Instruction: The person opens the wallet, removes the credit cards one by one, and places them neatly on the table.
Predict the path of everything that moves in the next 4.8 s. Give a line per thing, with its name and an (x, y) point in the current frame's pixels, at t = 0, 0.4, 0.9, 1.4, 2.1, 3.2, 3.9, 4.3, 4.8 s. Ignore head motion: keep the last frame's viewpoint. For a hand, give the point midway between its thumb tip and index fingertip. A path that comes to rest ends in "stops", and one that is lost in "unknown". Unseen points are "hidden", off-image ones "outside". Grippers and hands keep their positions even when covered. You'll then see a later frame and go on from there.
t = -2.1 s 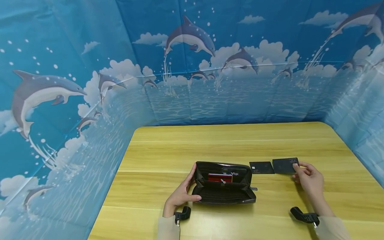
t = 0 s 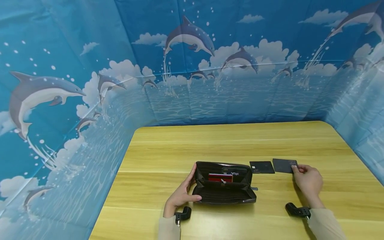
right hand: (303, 167) (302, 167) (303, 168) (303, 168) (303, 167) (240, 173) (243, 168) (243, 169) (244, 172)

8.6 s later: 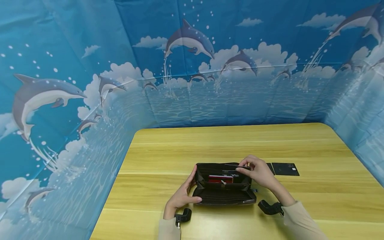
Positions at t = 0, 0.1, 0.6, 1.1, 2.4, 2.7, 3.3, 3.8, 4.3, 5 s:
plain black card: (236, 167) (237, 167) (239, 166) (238, 166) (244, 158) (248, 158) (254, 160) (262, 164) (266, 172) (267, 183)
right hand: (244, 169) (244, 169) (247, 169) (249, 167) (256, 158) (260, 157) (268, 162) (274, 164) (279, 172) (276, 177)

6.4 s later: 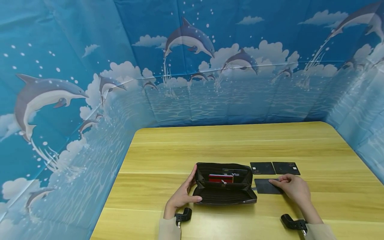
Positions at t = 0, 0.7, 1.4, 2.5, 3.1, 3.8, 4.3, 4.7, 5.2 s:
right hand: (281, 182) (282, 182) (281, 182) (282, 179) (258, 163) (237, 170) (239, 171) (241, 172) (243, 173)

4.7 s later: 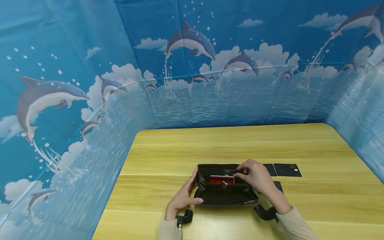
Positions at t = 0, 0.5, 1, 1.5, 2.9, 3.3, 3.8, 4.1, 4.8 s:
black VIP card: (235, 175) (235, 175) (236, 174) (237, 174) (235, 172) (236, 171) (237, 169) (239, 167) (242, 162)
right hand: (242, 174) (244, 175) (245, 175) (246, 174) (249, 174) (251, 170) (253, 169) (254, 168) (258, 164)

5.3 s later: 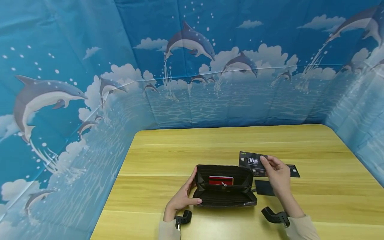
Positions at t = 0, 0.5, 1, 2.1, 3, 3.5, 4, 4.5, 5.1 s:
black VIP card: (253, 161) (264, 163) (278, 165) (296, 185) (295, 189) stops
right hand: (267, 159) (279, 160) (290, 165) (309, 182) (311, 186) stops

